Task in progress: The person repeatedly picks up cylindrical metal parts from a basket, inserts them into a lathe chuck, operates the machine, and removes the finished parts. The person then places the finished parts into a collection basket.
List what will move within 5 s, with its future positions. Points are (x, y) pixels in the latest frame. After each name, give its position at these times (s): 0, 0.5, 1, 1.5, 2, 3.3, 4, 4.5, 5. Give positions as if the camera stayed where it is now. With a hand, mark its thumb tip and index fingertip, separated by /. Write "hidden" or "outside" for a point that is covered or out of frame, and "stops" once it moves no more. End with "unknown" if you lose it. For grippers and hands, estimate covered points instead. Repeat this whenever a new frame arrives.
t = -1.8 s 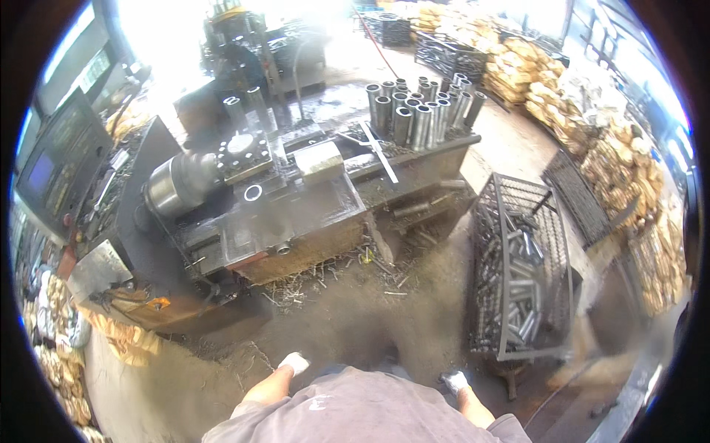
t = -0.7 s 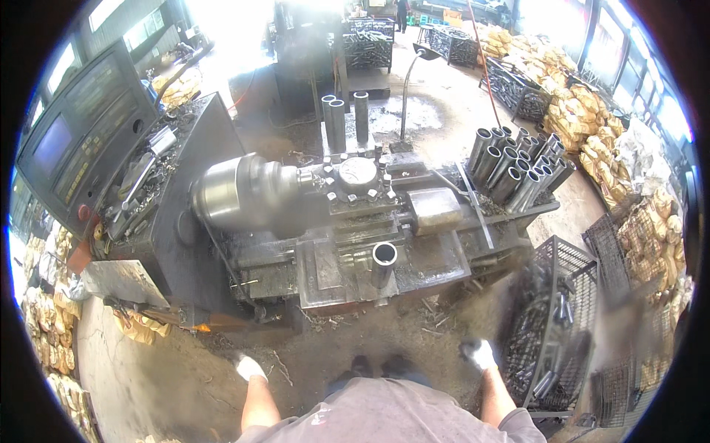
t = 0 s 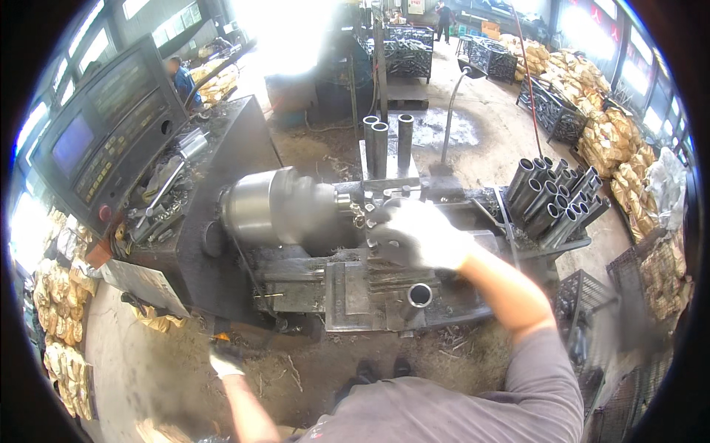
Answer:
steel tube: (417, 305) (417, 305) (417, 305) (417, 305) (417, 305) (369, 200) (332, 197) (342, 201) (342, 201)
steel tube: (343, 200) (343, 200) (343, 200) (364, 205) (393, 199) (393, 199) (393, 199) (396, 184) (487, 242)
tangle of metal shavings: hidden (336, 198) (316, 133) hidden hidden hidden hidden hidden hidden
left hand: (210, 341)/(223, 346) (253, 259)/(236, 242) (249, 264)/(241, 240) (247, 267)/(240, 244) (240, 267)/(232, 248) (211, 353)/(221, 354) (206, 353)/(215, 358) (166, 307)/(155, 301) (129, 194)/(110, 185)
right hand: (389, 246)/(380, 235) (353, 208)/(351, 204) (342, 158)/(349, 151) (407, 211)/(406, 207) (438, 222)/(436, 207) (400, 209)/(402, 198) (347, 214)/(333, 192) (427, 184)/(428, 170) (495, 253)/(504, 221)

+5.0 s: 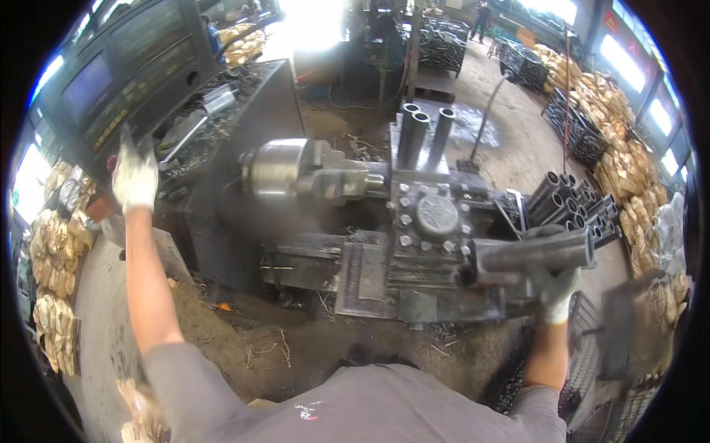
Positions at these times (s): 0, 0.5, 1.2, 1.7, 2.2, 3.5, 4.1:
steel tube: (530, 254) (432, 342) outside hidden outside outside outside
left hand: (148, 142)/(129, 131) (320, 418)/(317, 416) outside outside outside unknown
right hand: (525, 264)/(540, 235) (418, 363)/(411, 344) outside outside outside unknown

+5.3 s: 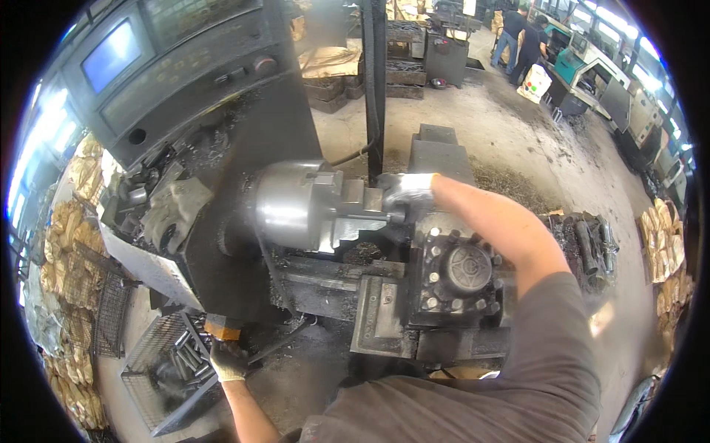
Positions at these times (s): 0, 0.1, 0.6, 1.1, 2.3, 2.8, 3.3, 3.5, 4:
left hand: (218, 340)/(227, 340) (223, 339)/(231, 339) (217, 305)/(196, 293) (244, 124)/(223, 89) outside outside outside outside outside
right hand: (386, 213)/(378, 204) (390, 207)/(381, 189) (493, 321)/(485, 309) (443, 357)/(440, 344) (280, 382)/(281, 378) (273, 389)/(276, 386) (271, 415)/(275, 414) outside/(267, 440) unknown

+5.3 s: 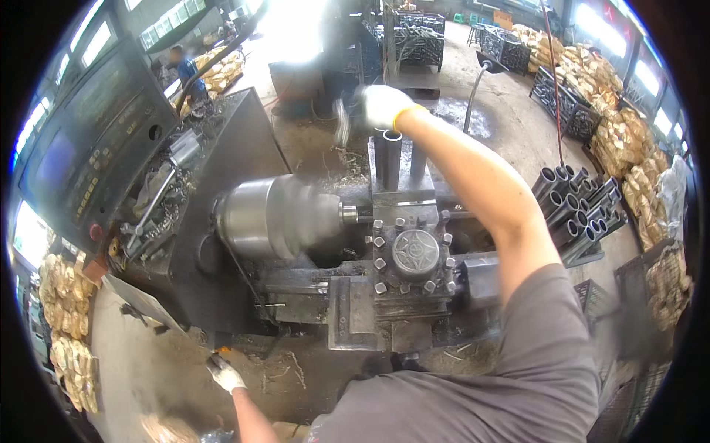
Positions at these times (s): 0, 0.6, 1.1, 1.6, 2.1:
steel tube: (348, 214) (348, 214) (357, 218) (398, 202) (395, 214)
steel tube: (390, 159) (390, 159) (390, 159) (390, 159) (372, 168)
left hand: (213, 361)/(211, 362) (229, 363)/(237, 361) (247, 277)/(233, 263) (244, 285)/(228, 267) (273, 352)/(263, 345)
right hand: (355, 99)/(361, 86) (409, 214)/(411, 214) (383, 228)/(384, 224) (405, 204)/(413, 192) (382, 188)/(388, 171)

